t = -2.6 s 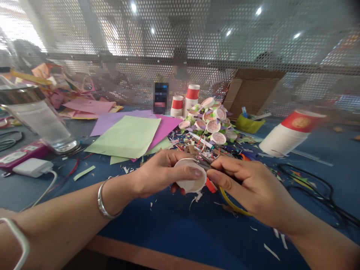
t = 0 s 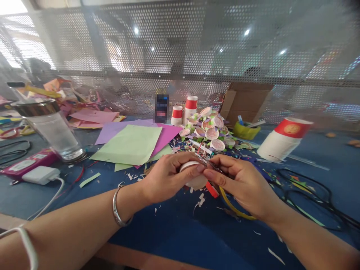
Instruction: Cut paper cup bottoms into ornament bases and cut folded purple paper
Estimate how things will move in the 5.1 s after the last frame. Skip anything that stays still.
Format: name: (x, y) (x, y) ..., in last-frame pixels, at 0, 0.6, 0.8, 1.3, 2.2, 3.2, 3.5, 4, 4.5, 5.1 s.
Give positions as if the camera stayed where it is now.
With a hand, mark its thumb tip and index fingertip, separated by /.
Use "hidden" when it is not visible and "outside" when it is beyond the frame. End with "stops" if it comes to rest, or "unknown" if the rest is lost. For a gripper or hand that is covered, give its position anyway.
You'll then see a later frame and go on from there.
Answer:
larger white paper cup bottom: (195, 175) (198, 170) (200, 172) (203, 175) (199, 168) (192, 165) (193, 166) (196, 168) (200, 169) (203, 172)
smaller white paper cup bottom: (191, 164) hidden hidden hidden hidden (196, 161) (196, 161) (198, 165) (195, 169) (198, 171)
dark pen: (215, 167) (216, 160) (217, 161) (219, 158) (222, 156) (220, 163) (219, 164) (217, 162) (217, 158) (217, 158)
left hand: (206, 167)/(207, 172) (208, 167)/(205, 157) (211, 172)/(205, 160) (199, 155)/(205, 161) (191, 154)/(202, 156) (185, 152)/(200, 157) (186, 153)/(200, 159) (189, 154)/(201, 159) (197, 160)/(205, 156) (203, 168)/(206, 159)
right hand: (201, 176)/(205, 175) (205, 168)/(207, 168) (206, 168)/(208, 170) (207, 168)/(209, 169) (214, 160)/(212, 168) (205, 167)/(206, 166) (203, 171)/(205, 168) (204, 168)/(206, 168) (205, 165)/(210, 163) (208, 162)/(212, 166)

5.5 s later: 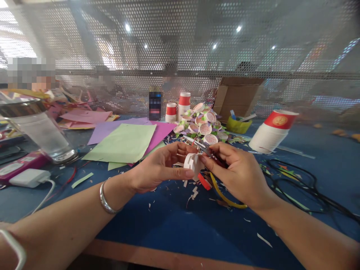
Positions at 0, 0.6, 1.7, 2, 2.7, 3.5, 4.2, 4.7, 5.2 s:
larger white paper cup bottom: (196, 166) (190, 186) (190, 195) stops
smaller white paper cup bottom: (190, 164) (165, 154) (170, 184) stops
dark pen: (208, 152) (205, 170) (207, 164) (206, 163) (209, 155) (202, 156) (200, 156) (199, 156) (200, 161)
small brown cardboard piece: hidden (179, 161) (179, 161) (178, 159) (183, 152) (190, 160) (190, 159) (188, 159) (183, 152)
left hand: (196, 175)/(198, 154) (171, 153)/(171, 142) (169, 154)/(171, 153) (176, 164)/(175, 159) (182, 154)/(181, 150) (190, 164)/(184, 159) (194, 161)/(190, 163) (191, 157)/(188, 159) (185, 150)/(183, 153)
right hand: (202, 157)/(205, 159) (192, 175)/(200, 180) (201, 169)/(208, 172) (201, 168)/(209, 172) (196, 160)/(204, 166) (194, 158)/(209, 174) (195, 159)/(207, 176) (196, 159)/(210, 176) (199, 154)/(211, 169)

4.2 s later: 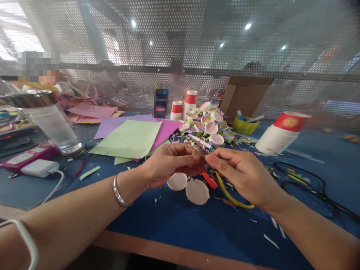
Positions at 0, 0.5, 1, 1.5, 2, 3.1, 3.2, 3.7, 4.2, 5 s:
yellow-handled scissors: (223, 183) (223, 183) (223, 183) (223, 183) (223, 183) (227, 155) (222, 156) (208, 160) (207, 164) (220, 158)
dark pen: (209, 154) (208, 154) (209, 159) (208, 160) (200, 158) hidden hidden hidden hidden hidden
small brown cardboard piece: (199, 156) (197, 156) (192, 149) (197, 156) (176, 147) (181, 150) (195, 153) (200, 155) (205, 160) (196, 149)
left hand: (203, 158)/(198, 160) (200, 154)/(197, 157) (193, 148)/(192, 150) (199, 154)/(197, 159) (179, 142)/(179, 145) (185, 145)/(182, 147) (197, 150)/(192, 153) (205, 154)/(198, 159) (210, 162)/(204, 168) (196, 145)/(197, 148)
right hand: (205, 156)/(215, 174) (206, 156)/(218, 174) (208, 152)/(219, 167) (197, 164)/(197, 165) (226, 173)/(223, 176) (221, 156)/(222, 147) (215, 158)/(217, 148) (205, 163)/(203, 146) (202, 166)/(197, 151) (198, 167)/(206, 152)

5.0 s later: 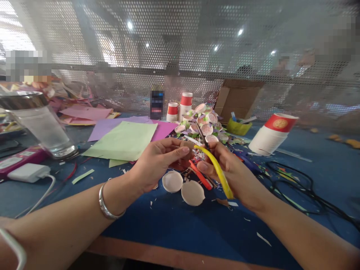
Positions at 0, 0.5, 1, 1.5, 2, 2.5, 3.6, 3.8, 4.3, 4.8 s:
yellow-handled scissors: (213, 159) (207, 164) (206, 164) (209, 166) (210, 168) (209, 167) (209, 166) (210, 164) (213, 165) (214, 164)
small brown cardboard piece: (190, 150) (189, 150) (191, 152) (192, 156) (192, 156) (192, 154) (190, 152) (189, 152) (192, 163) (194, 164)
left hand: (190, 147)/(191, 149) (192, 147)/(188, 151) (194, 149)/(190, 153) (197, 152)/(192, 157) (198, 153)/(193, 158) (195, 150)/(188, 156) (193, 149)/(187, 155) (189, 147)/(186, 152) (201, 175)/(194, 169) (201, 165)/(194, 167)
right hand: (193, 169)/(201, 153) (190, 171)/(197, 159) (189, 171)/(196, 161) (189, 172)/(194, 166) (191, 172)/(201, 175) (190, 171)/(199, 175) (189, 172)/(194, 170) (190, 170)/(197, 168) (191, 171)/(201, 172) (193, 168)/(204, 173)

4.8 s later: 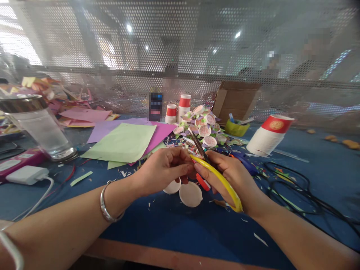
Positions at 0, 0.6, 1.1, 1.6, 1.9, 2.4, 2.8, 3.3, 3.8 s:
small brown cardboard piece: (191, 165) (191, 166) (190, 159) (187, 152) (188, 155) (189, 156) (189, 155) (185, 153) (185, 153)
left hand: (199, 166)/(191, 168) (199, 168)/(191, 172) (192, 154)/(185, 156) (188, 149)/(181, 148) (190, 152)/(183, 152) (191, 154)/(186, 156) (191, 152)/(185, 156) (189, 152)/(181, 157) (190, 150)/(180, 156)
right hand: (191, 170)/(201, 174) (190, 171)/(199, 175) (190, 167)/(202, 171) (187, 170)/(194, 169) (186, 173)/(191, 169) (188, 174)/(197, 176) (189, 174)/(197, 179) (189, 173)/(196, 178) (189, 169)/(199, 179)

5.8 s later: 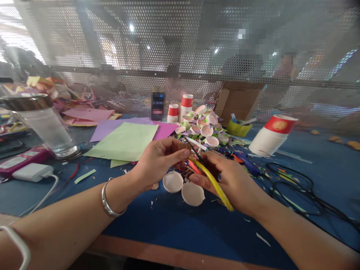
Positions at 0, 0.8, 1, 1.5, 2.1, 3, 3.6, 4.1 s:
yellow-handled scissors: (205, 167) (208, 170) (209, 169) (211, 166) (211, 163) (207, 169) (209, 171) (210, 173)
left hand: (194, 150)/(185, 156) (196, 157)/(190, 163) (197, 155)/(188, 160) (192, 150)/(187, 156) (188, 144)/(183, 148) (194, 153)/(184, 158) (196, 157)/(192, 162) (195, 158)/(191, 161)
right hand: (190, 182)/(193, 167) (192, 175)/(198, 175) (192, 174)/(196, 175) (193, 169)/(198, 173) (193, 178)/(199, 170) (189, 189)/(194, 173) (190, 180)/(194, 175) (192, 177)/(201, 182)

